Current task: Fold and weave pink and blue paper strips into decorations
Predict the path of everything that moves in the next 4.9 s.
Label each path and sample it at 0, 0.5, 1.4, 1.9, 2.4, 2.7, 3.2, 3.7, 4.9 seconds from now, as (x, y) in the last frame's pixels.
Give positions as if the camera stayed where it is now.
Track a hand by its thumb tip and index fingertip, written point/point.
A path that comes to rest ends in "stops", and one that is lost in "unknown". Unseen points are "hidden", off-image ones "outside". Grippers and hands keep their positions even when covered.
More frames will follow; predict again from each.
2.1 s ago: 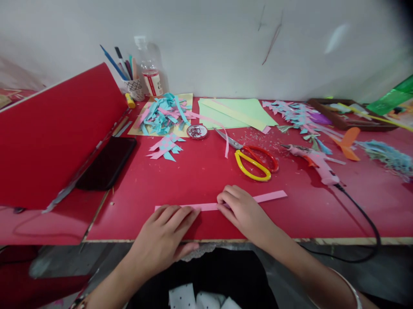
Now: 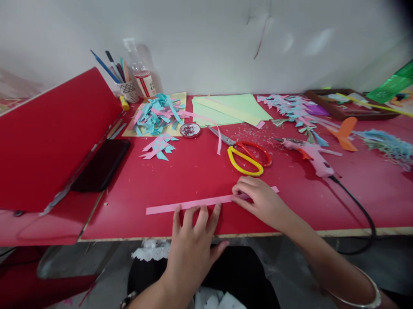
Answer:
pink paper strip: (213, 201) (214, 201) (215, 200) (209, 202) (211, 200) (211, 200) (193, 184) (185, 165) (196, 184)
left hand: (226, 239)/(220, 204) (224, 236)/(221, 202) (191, 234)/(193, 203) (168, 236)/(170, 210) (169, 237)/(170, 208) (166, 237)/(167, 210) (152, 239)/(144, 215) (175, 193)/(177, 182) (211, 142)/(212, 160)
right hand: (231, 196)/(236, 199) (234, 193)/(237, 199) (260, 190)/(263, 192) (257, 196)/(249, 185) (232, 230)/(230, 198) (268, 210)/(269, 186) (243, 206)/(240, 184) (227, 203)/(222, 205) (214, 126)/(203, 134)

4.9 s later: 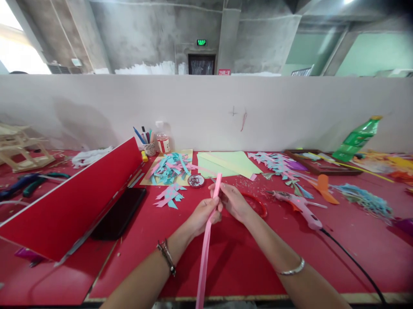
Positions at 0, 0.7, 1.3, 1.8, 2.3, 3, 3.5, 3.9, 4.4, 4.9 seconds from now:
pink paper strip: (207, 233) (217, 246) (224, 252) (208, 253) (208, 256) (217, 256) (218, 257) (211, 254) (215, 254) (216, 253)
left hand: (218, 196)/(219, 211) (211, 189)/(212, 199) (210, 191)/(212, 198) (211, 193)/(209, 206) (212, 193)/(211, 206) (212, 193)/(211, 205) (210, 193)/(208, 204) (213, 193)/(214, 206) (211, 192)/(213, 206) (209, 191)/(212, 205)
right hand: (220, 184)/(212, 189) (215, 192)/(215, 198) (212, 193)/(210, 204) (212, 195)/(213, 204) (211, 196)/(213, 204) (213, 194)/(215, 203) (211, 196)/(214, 204) (212, 194)/(215, 205) (213, 194)/(215, 204) (210, 197)/(214, 206)

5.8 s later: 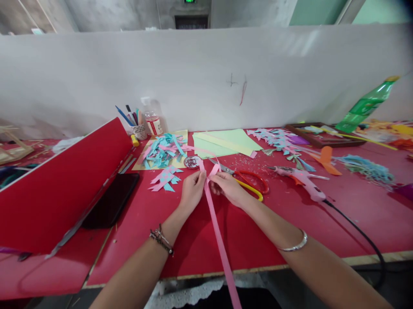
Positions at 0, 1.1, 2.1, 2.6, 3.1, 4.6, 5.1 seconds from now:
pink paper strip: (216, 225) (213, 219) (212, 211) (210, 206) (209, 200) (210, 193) (209, 189)

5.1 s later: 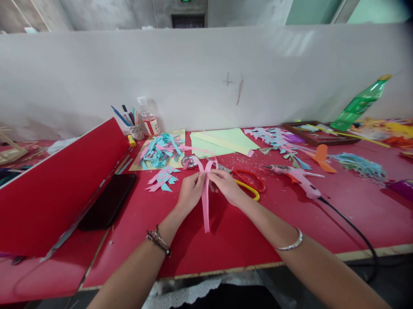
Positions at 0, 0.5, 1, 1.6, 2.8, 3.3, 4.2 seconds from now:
pink paper strip: (205, 189) (205, 187) (205, 182) (206, 178) (207, 176) (207, 174) (208, 170)
left hand: (205, 173)/(210, 186) (207, 173)/(213, 187) (206, 172)/(208, 186) (206, 173)/(209, 185) (204, 172)/(205, 185) (204, 173)/(203, 187) (200, 170)/(198, 185)

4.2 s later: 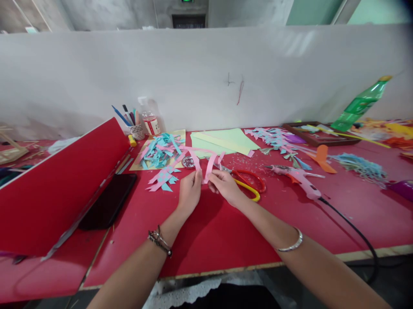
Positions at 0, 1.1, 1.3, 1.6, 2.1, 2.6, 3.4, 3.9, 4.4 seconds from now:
pink paper strip: (209, 170) (216, 171) (216, 174) (212, 168) (220, 166) (207, 191) (209, 188) (207, 184) (208, 184)
narrow pink paper strip: (194, 158) (199, 162) (198, 166) (202, 173) (207, 171) (205, 176) stops
left hand: (201, 170)/(199, 185) (214, 182)/(213, 190) (215, 181)/(214, 188) (206, 173)/(210, 180) (209, 175)/(206, 187) (197, 184)/(200, 186) (202, 188)/(201, 195) (201, 190)/(206, 180) (196, 177)/(205, 180)
right hand: (207, 175)/(212, 185) (222, 160)/(217, 151) (217, 166)/(209, 168) (217, 166)/(217, 165) (235, 152)/(229, 152) (221, 189)/(215, 183) (216, 190)/(219, 195) (213, 192)/(211, 198) (213, 192)/(214, 198)

